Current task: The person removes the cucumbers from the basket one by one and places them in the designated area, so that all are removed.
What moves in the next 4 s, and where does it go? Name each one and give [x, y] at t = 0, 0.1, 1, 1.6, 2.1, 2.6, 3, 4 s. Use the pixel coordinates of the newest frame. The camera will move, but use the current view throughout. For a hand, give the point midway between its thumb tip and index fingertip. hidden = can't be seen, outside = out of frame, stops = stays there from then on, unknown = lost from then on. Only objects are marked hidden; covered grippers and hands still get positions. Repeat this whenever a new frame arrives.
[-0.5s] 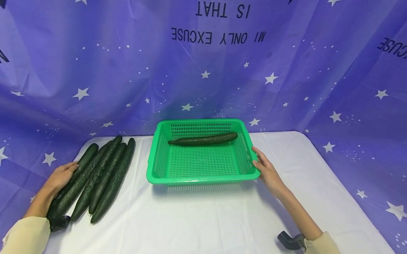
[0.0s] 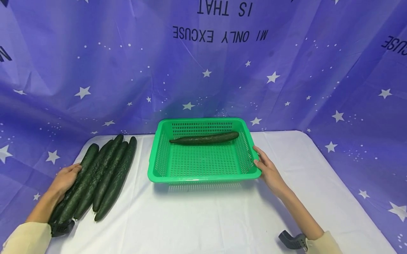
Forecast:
dark green cucumber: [205, 139] [205, 139] [205, 139] [205, 139] [205, 139] [205, 139] [205, 140] [204, 130]
left hand: [75, 164] [75, 164] [130, 125] [190, 117] [208, 131] [211, 139] [210, 140] [208, 128]

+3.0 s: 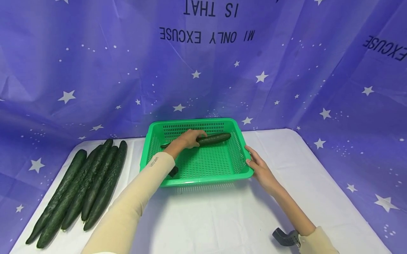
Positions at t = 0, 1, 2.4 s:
dark green cucumber: [196, 141] [195, 131] [76, 154]
left hand: [202, 141] [200, 129] [88, 138]

